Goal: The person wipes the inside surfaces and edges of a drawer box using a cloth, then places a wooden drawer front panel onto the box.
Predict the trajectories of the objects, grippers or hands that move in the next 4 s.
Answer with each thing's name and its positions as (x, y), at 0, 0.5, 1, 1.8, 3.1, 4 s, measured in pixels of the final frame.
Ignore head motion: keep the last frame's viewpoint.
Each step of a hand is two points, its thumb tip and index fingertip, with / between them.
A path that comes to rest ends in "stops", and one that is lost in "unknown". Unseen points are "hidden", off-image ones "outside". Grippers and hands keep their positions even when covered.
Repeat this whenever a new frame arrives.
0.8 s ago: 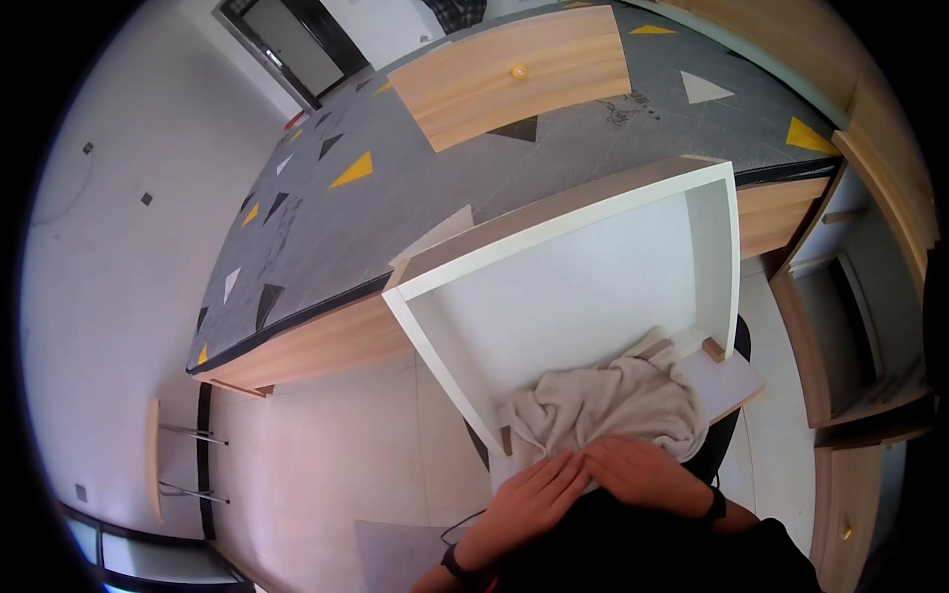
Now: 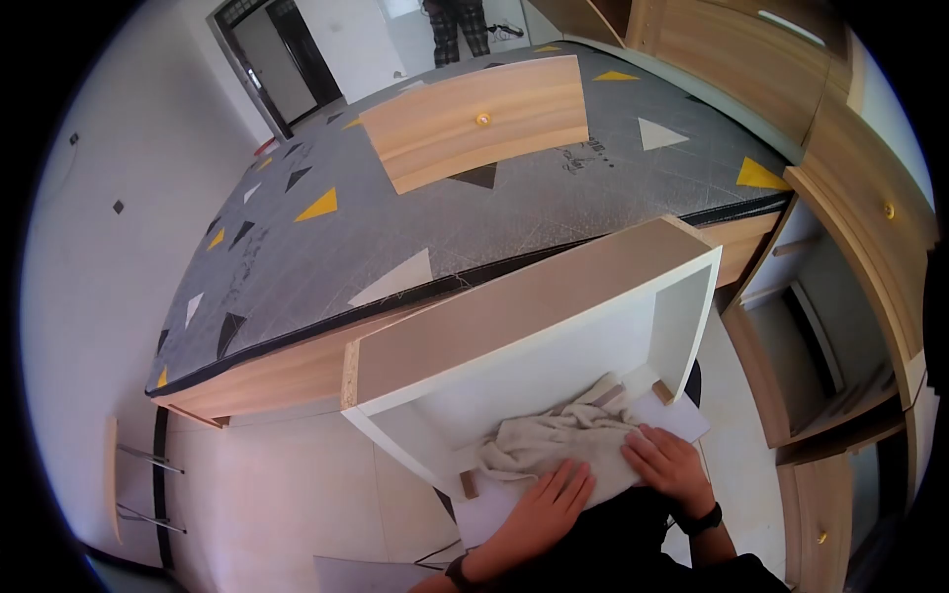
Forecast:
white drawer box: (541, 363) (541, 363) (541, 363) (528, 367) (533, 354) (529, 335)
beige cloth: (566, 442) (549, 438) (496, 458) (533, 462) (511, 454) (498, 460)
left hand: (568, 506)/(587, 473) (546, 515)/(557, 484) (462, 536)/(460, 515) (503, 517)/(506, 492) (442, 469)/(428, 442) (372, 444)/(395, 417)
right hand: (634, 466)/(624, 446) (586, 488)/(575, 472) (502, 514)/(489, 500) (633, 483)/(613, 453) (719, 406)/(695, 405) (794, 327)/(767, 346)

